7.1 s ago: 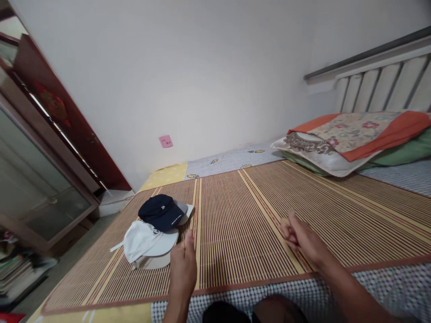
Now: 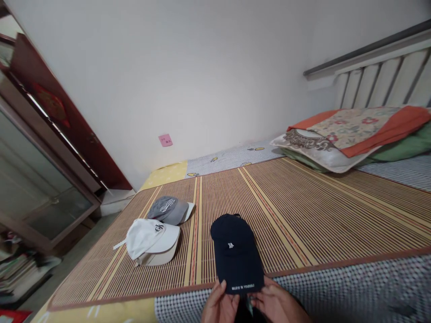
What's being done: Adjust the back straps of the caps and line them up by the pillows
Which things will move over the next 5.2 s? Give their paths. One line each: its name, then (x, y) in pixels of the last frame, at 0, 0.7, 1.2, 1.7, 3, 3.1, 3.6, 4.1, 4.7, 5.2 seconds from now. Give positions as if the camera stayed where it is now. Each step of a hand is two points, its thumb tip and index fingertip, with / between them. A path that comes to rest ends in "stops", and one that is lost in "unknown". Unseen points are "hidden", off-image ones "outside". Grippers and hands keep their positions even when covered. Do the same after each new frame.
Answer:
left hand: (228, 279)/(224, 276) (230, 281)/(225, 277) (238, 284)/(237, 277) (239, 281)/(241, 282) (238, 279)/(241, 287) (239, 278)/(242, 287) (243, 276)/(246, 284) (236, 279)/(241, 294) (235, 280)/(245, 287) (237, 282)/(249, 289)
right hand: (260, 287)/(251, 278) (260, 277)/(261, 278) (254, 282)/(249, 277) (254, 277)/(254, 284) (254, 276)/(255, 286) (254, 278)/(256, 287) (251, 281)/(252, 289) (255, 275)/(256, 283) (255, 277)/(257, 284) (257, 271)/(250, 276)

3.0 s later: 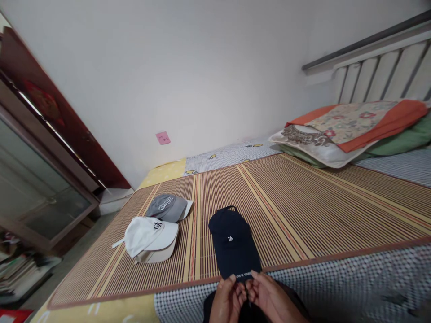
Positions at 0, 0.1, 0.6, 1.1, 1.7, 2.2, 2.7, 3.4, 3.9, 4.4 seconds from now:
navy baseball cap: (234, 242) (234, 242) (235, 242) (234, 244) (235, 244) (238, 246) (236, 251) (241, 265) (241, 272) (239, 269)
left hand: (236, 274)/(238, 282) (236, 273)/(239, 282) (240, 271)/(243, 279) (233, 274)/(238, 288) (232, 275)/(243, 281) (234, 277)/(246, 283) (228, 273)/(235, 268) (223, 273)/(231, 268) (223, 278)/(234, 274) (222, 275)/(230, 269)
right hand: (251, 271)/(252, 280) (251, 272)/(253, 281) (248, 276)/(249, 284) (252, 269)/(253, 278) (252, 271)/(254, 279) (254, 266)/(247, 270) (254, 272)/(250, 271) (260, 266)/(244, 264) (259, 265)/(242, 263) (258, 262)/(241, 265)

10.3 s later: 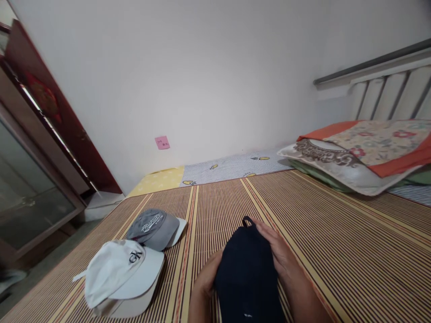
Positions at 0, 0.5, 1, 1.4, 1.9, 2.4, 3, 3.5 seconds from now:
navy baseball cap: (247, 274) (248, 270) (246, 281) (248, 285) (245, 290) (241, 293) (239, 292) (235, 291)
left hand: (227, 247)/(232, 248) (212, 244)/(205, 221) (224, 251)/(221, 248) (228, 256)/(226, 253) (219, 245)/(217, 264) (220, 252)/(215, 264) (222, 255)/(218, 259) (218, 262)/(218, 258)
right hand: (255, 224)/(250, 218) (270, 228)/(266, 217) (267, 220)/(264, 222) (274, 219)/(272, 223) (253, 230)/(252, 241) (240, 238)/(243, 249) (241, 240)/(246, 252) (243, 239)/(241, 245)

